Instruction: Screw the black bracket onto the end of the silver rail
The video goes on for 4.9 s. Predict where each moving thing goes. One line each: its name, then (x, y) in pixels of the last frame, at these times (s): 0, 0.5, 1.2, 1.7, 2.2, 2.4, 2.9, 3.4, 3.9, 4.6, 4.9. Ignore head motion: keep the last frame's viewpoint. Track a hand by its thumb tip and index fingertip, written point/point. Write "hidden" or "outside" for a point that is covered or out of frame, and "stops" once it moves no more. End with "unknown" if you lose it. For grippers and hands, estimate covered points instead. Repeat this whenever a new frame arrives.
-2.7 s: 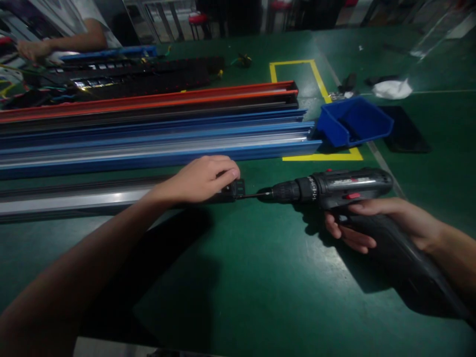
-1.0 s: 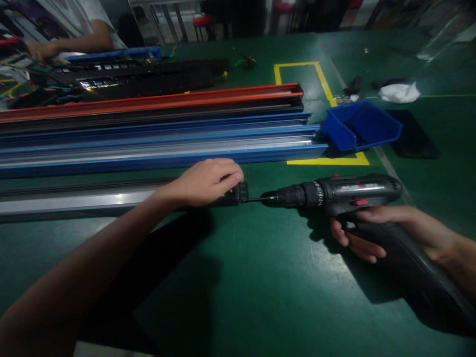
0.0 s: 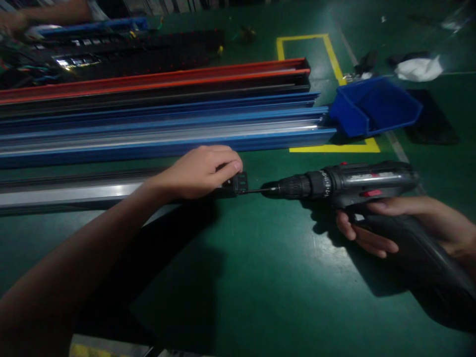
black cordless drill: (372, 192) (375, 194) (379, 202) stops
right hand: (367, 208)/(342, 219) (372, 214)/(339, 218) (376, 222)/(354, 235) (374, 221)/(354, 232) (373, 221)/(355, 231) (374, 221)/(354, 232) (375, 222)/(348, 231) (373, 221)/(352, 231) (374, 220)/(348, 229) (372, 221)/(354, 230) (372, 222)/(354, 231)

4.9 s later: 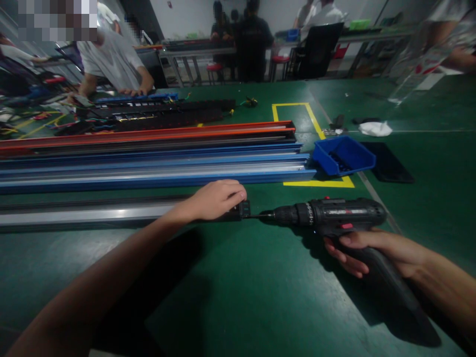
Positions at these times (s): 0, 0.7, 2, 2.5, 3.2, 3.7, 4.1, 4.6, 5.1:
right hand: (345, 243)/(333, 251) (341, 239)/(324, 246) (343, 242)/(331, 249) (344, 241)/(331, 248) (343, 241)/(331, 246) (344, 241)/(330, 247) (344, 241)/(323, 249) (345, 244)/(333, 251) (344, 244)/(331, 251)

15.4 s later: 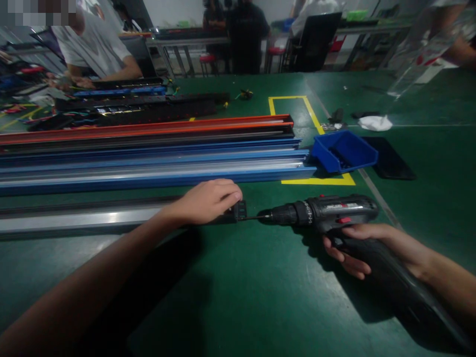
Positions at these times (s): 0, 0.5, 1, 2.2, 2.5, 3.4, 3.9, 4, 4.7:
black cordless drill: (345, 219) (346, 219) (346, 220) (347, 221) (347, 220) (347, 221) (348, 223) (351, 224) (352, 228)
right hand: (343, 231)/(327, 245) (343, 230)/(326, 244) (343, 231)/(327, 243) (345, 233)/(327, 244) (345, 233)/(327, 244) (345, 234)/(328, 244) (347, 237)/(328, 246) (346, 238)/(326, 245) (347, 245)/(325, 250)

